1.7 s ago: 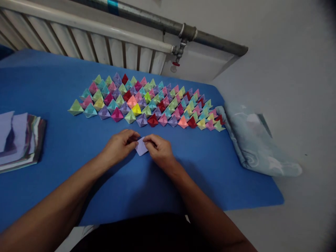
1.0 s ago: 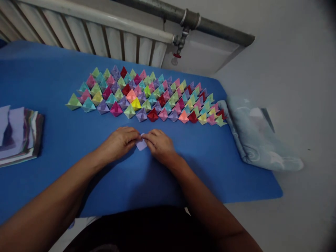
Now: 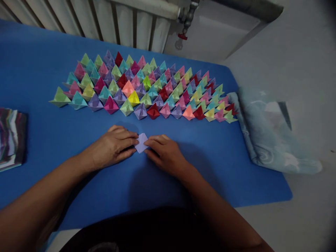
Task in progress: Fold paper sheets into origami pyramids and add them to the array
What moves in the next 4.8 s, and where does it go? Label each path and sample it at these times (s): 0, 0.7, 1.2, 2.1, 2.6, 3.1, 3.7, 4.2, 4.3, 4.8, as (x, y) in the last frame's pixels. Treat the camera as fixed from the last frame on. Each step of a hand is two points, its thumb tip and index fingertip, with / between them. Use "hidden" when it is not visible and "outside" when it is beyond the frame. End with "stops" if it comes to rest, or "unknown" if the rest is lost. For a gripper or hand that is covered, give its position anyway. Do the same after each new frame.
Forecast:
small lavender folded paper: (141, 143) (141, 143) (142, 142) (141, 144) (143, 143) (142, 143) (141, 145) (151, 129) (155, 128) (157, 136)
left hand: (136, 148)/(139, 143) (136, 146)/(139, 143) (137, 140)/(135, 141) (137, 136)/(142, 135) (134, 149)/(142, 144) (135, 136)/(142, 135) (137, 136)/(145, 135) (150, 134)/(140, 127) (157, 138)/(147, 130) (157, 140)/(151, 134)
right hand: (146, 150)/(142, 145) (146, 148)/(144, 146) (149, 142)/(146, 144) (149, 140)/(143, 139) (157, 147)/(146, 141) (157, 144)/(148, 138) (157, 143)/(150, 138) (159, 134)/(157, 132) (157, 134)/(157, 136) (157, 138)/(153, 138)

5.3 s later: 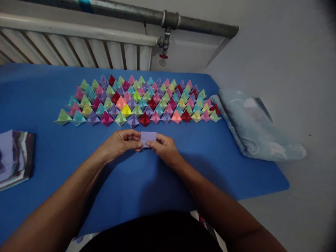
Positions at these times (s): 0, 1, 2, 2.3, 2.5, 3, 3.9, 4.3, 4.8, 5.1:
small lavender folded paper: (148, 139) (138, 151) (141, 153) (141, 152) (141, 151) stops
left hand: (145, 145)/(142, 139) (134, 149)/(137, 145) (136, 156)/(142, 153) (136, 156)/(141, 154) (137, 156)/(141, 153) (137, 152)/(139, 151) (138, 147)/(134, 150) (138, 147)/(135, 149) (136, 148)/(138, 147) (138, 146)/(138, 146)
right hand: (147, 142)/(144, 140) (143, 148)/(139, 148) (147, 157)/(142, 155) (146, 157)/(145, 154) (147, 156)/(146, 154) (146, 152)/(146, 153) (145, 148)/(148, 151) (144, 149)/(146, 148) stops

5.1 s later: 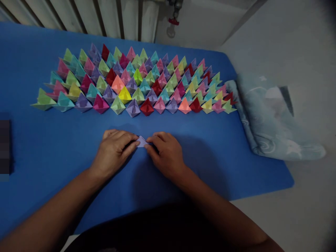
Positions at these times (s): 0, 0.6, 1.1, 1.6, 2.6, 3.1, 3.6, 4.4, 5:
small lavender folded paper: (141, 142) (142, 143) (141, 143) (142, 142) (143, 142) (144, 143) (143, 134) (134, 132) (131, 127)
left hand: (139, 141)/(139, 140) (138, 139)/(139, 140) (139, 138)/(142, 138) (140, 142)/(142, 137) (139, 153)/(143, 145) (141, 145)/(142, 145) (138, 137)/(144, 133) (132, 131)/(129, 127) (134, 131)/(130, 120)
right hand: (145, 143)/(145, 141) (145, 143)/(146, 143) (145, 143)/(146, 143) (143, 142)/(145, 142) (148, 143)/(146, 141) (152, 120)/(150, 122) (155, 114)/(155, 115) (140, 130)/(131, 128) (140, 134)/(132, 132)

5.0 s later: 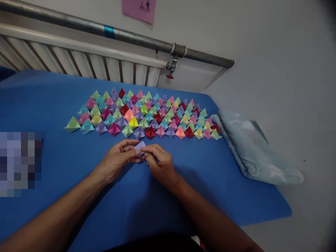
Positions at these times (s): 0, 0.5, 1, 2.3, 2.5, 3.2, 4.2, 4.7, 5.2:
small lavender folded paper: (140, 148) (143, 157) (144, 153) (143, 162) stops
left hand: (143, 150)/(139, 142) (146, 159)/(144, 149) (146, 158)/(139, 163) (141, 163)/(145, 164) (140, 163)/(145, 163) (141, 165)/(142, 164) (142, 158)/(138, 161) stops
right hand: (146, 153)/(140, 151) (143, 148)/(145, 155) (143, 150)/(146, 155) (142, 162)/(143, 157) (150, 159)/(149, 161) (147, 166)/(144, 166) (147, 160)/(150, 164) stops

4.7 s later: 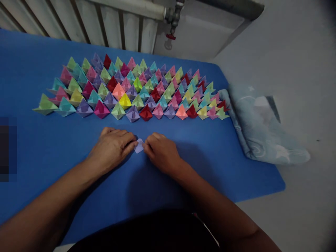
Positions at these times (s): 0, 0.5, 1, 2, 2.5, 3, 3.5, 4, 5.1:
small lavender folded paper: (139, 146) (139, 146) (139, 146) (138, 147) (139, 147) (138, 143) (138, 142) (140, 137) hidden
right hand: (143, 143)/(146, 146) (143, 143)/(146, 145) (140, 142)/(141, 141) (144, 144)/(142, 141) (143, 145)/(141, 138) (141, 145)/(138, 142) (132, 142)/(137, 140) (136, 138)/(142, 139) (138, 141)/(139, 142)

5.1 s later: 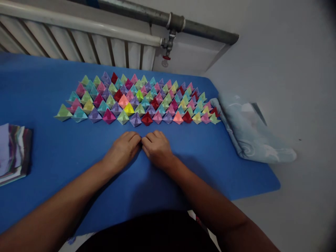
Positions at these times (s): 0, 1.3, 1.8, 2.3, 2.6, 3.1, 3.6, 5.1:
left hand: (138, 142)/(140, 144) (138, 141)/(136, 145) (137, 142)/(135, 145) (137, 141)/(136, 145) (136, 142)/(135, 144) (137, 143)/(139, 145) (134, 150)/(140, 143) (131, 150)/(137, 145)
right hand: (140, 142)/(141, 144) (146, 141)/(147, 145) (147, 140)/(149, 144) (149, 140)/(149, 144) (148, 141)/(143, 142) (146, 141)/(141, 142) (143, 138)/(142, 142) (145, 142)/(145, 141)

